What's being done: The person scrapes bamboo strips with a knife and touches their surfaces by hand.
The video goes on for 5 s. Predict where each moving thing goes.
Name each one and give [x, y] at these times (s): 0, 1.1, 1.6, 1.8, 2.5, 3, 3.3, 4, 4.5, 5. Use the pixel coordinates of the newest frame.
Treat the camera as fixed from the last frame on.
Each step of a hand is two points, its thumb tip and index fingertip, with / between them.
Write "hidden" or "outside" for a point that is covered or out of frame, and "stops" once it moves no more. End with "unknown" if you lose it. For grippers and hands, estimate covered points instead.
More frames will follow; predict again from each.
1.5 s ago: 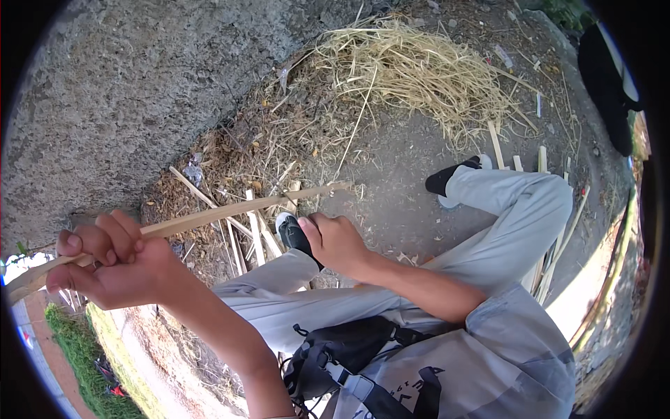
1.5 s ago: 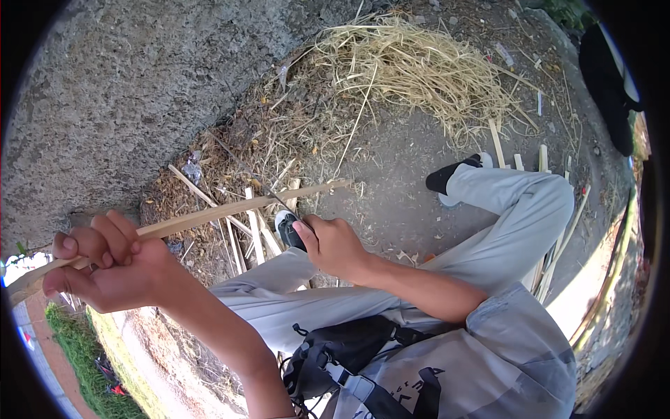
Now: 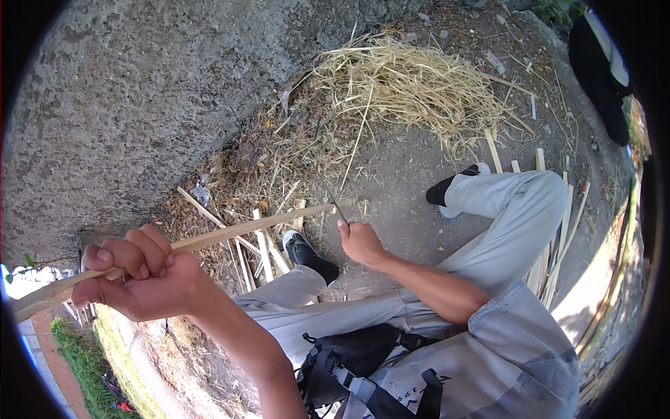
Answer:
green-backed bamboo strip: [218, 236] [218, 224] [220, 230] [222, 224] [204, 228] [211, 222] [215, 226] [211, 225] [222, 233] [196, 213]
knife with wooden handle: [337, 207] [327, 202] [332, 210] [338, 207] [320, 212] [334, 209] [349, 207] [345, 210] [323, 190] [324, 198]
left hand: [76, 301]/[104, 253] [56, 287]/[88, 225] [64, 283]/[97, 234] [59, 278]/[93, 229] [60, 279]/[91, 230] [56, 281]/[95, 222] [65, 280]/[102, 235] [68, 275]/[98, 239] [70, 297]/[110, 267] [63, 263]/[111, 195]
right hand: [344, 220]/[353, 235] [334, 214]/[339, 228] [337, 217]/[345, 232] [342, 216]/[349, 232] [331, 223]/[340, 236] [343, 221]/[345, 229] [357, 215]/[364, 229] [356, 221]/[363, 232] [340, 211]/[343, 237] [340, 222]/[345, 229]

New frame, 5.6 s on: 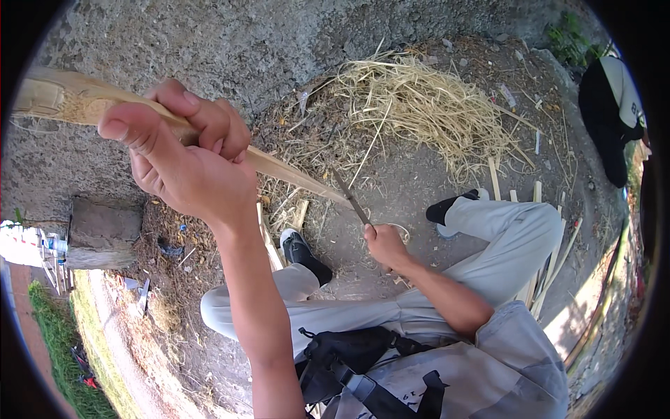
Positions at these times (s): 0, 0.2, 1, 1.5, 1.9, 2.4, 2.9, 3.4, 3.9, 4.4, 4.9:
green-backed bamboo strip: [254, 159] [250, 168] [256, 168] [267, 178] [243, 190] [218, 196] [221, 196] [226, 192] [228, 200] [218, 203] [161, 220]
knife with wooden handle: [352, 200] [347, 199] [340, 189] [331, 179] [330, 189] [326, 197] [353, 211] [358, 213] [369, 223] [367, 222] [373, 222]
left hand: [93, 137]/[198, 103] [91, 153]/[184, 104] [86, 166]/[184, 107] [92, 206]/[181, 131] [86, 211]/[154, 165] [74, 215]/[136, 167] [65, 217]/[123, 165] [80, 204]/[134, 160] [73, 219]/[124, 172] [77, 209]/[121, 173] [12, 239]/[32, 208]
right hand: [366, 226]/[371, 232] [365, 222]/[370, 233] [354, 210]/[349, 225] [351, 207]/[348, 228] [347, 214]/[347, 231] [346, 225]/[349, 236] [362, 226]/[365, 238] [370, 233]/[374, 242] [374, 236]/[379, 243] [375, 232]/[380, 242] [382, 232]/[388, 242]

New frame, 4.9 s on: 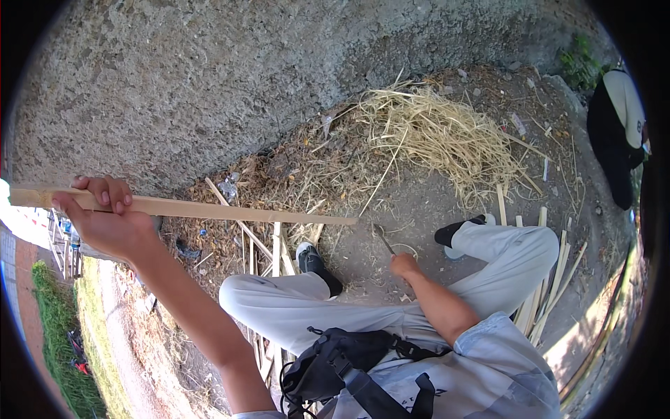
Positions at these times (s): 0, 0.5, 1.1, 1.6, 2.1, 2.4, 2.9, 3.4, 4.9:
green-backed bamboo strip: [204, 211] [216, 204] [236, 160] [383, 88] [462, 147] [430, 170] [415, 186] [409, 188] [406, 188]
knife with wooden handle: [385, 242] [362, 197] [332, 191] [396, 131] [484, 126] [475, 144] [461, 166] [462, 169] [464, 174]
left hand: [55, 199]/[83, 178] [103, 178]/[134, 167] [157, 115]/[175, 98] [354, 243]/[346, 220] [342, 219]/[320, 203] [316, 209]/[318, 208] [307, 207]/[311, 210] [307, 208]/[314, 211] [316, 203]/[322, 205]
right hand: [393, 252]/[398, 262] [365, 231]/[374, 236] [341, 238]/[351, 230] [362, 168]/[377, 166] [449, 148]/[449, 144] [439, 162]/[440, 158] [433, 179]/[431, 175] [437, 177]/[434, 175] [442, 179]/[438, 176]

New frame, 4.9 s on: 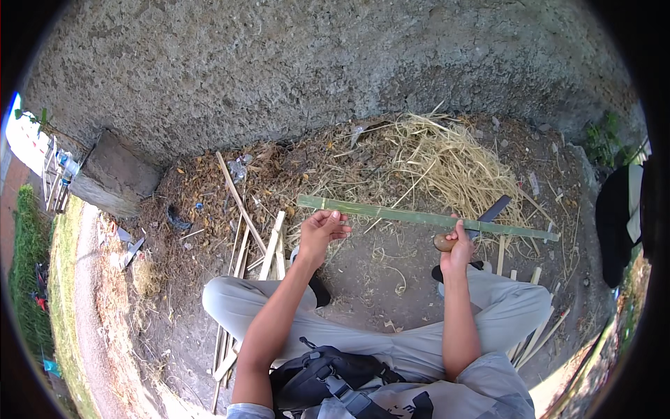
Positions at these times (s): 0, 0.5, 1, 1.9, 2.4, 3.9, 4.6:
left hand: [336, 210]/[340, 214] [332, 209]/[338, 215] [315, 206]/[301, 195] [296, 201]/[308, 207] [301, 198]/[303, 199] [336, 217]/[334, 218] [324, 210]/[323, 212]
right hand: [461, 219]/[458, 215] [462, 219]/[458, 215] [464, 219]/[460, 215] [461, 218]/[459, 215] [461, 218]/[460, 215] [445, 220]/[443, 220] [450, 220]/[449, 219]

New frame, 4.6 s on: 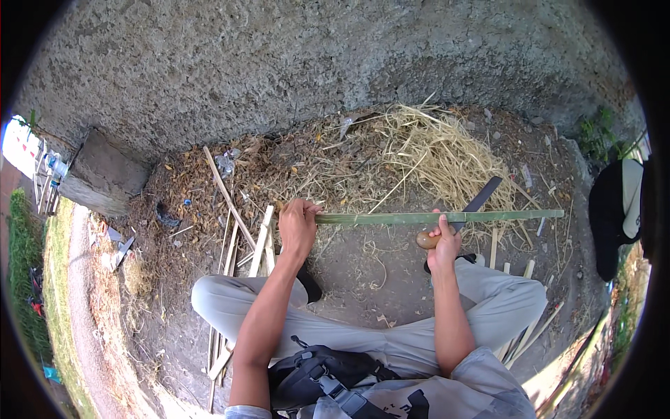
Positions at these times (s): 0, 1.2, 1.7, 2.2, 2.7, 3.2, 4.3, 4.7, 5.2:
green-backed bamboo strip: [421, 218] [416, 216] [453, 211] [626, 277] [595, 323] [589, 357] hidden hidden hidden
knife with wooden handle: [471, 206] [468, 211] [506, 205] hidden [592, 322] [500, 350] [544, 321] [522, 355] [513, 373]
left hand: [313, 204]/[312, 206] [331, 208]/[335, 216] [336, 213]/[338, 220] [313, 205]/[316, 206] [325, 220]/[325, 217] [329, 223]/[328, 220] [252, 358]/[240, 355] [275, 355]/[265, 354] [272, 359]/[262, 356]
right hand: [443, 213]/[441, 212] [440, 215]/[441, 212] [474, 208]/[473, 205] unknown

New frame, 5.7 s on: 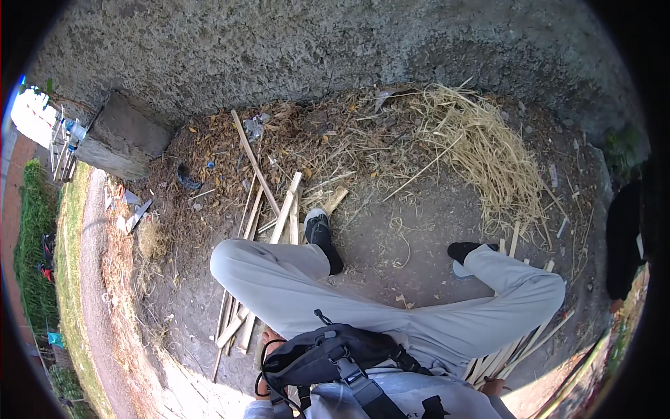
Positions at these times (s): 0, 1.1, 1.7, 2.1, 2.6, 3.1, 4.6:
knife with wooden handle: [504, 388] [501, 380] [501, 376] [502, 375] [505, 376] [503, 373] [608, 308]
pale bamboo strip: hidden hidden hidden hidden [274, 262] [272, 262] [163, 180]
right hand: [484, 378]/[492, 376] [492, 372]/[492, 373] [487, 370]/[490, 371] [487, 370]/[491, 369] [491, 371]/[495, 371] [490, 367]/[495, 368] [596, 306]/[594, 308]

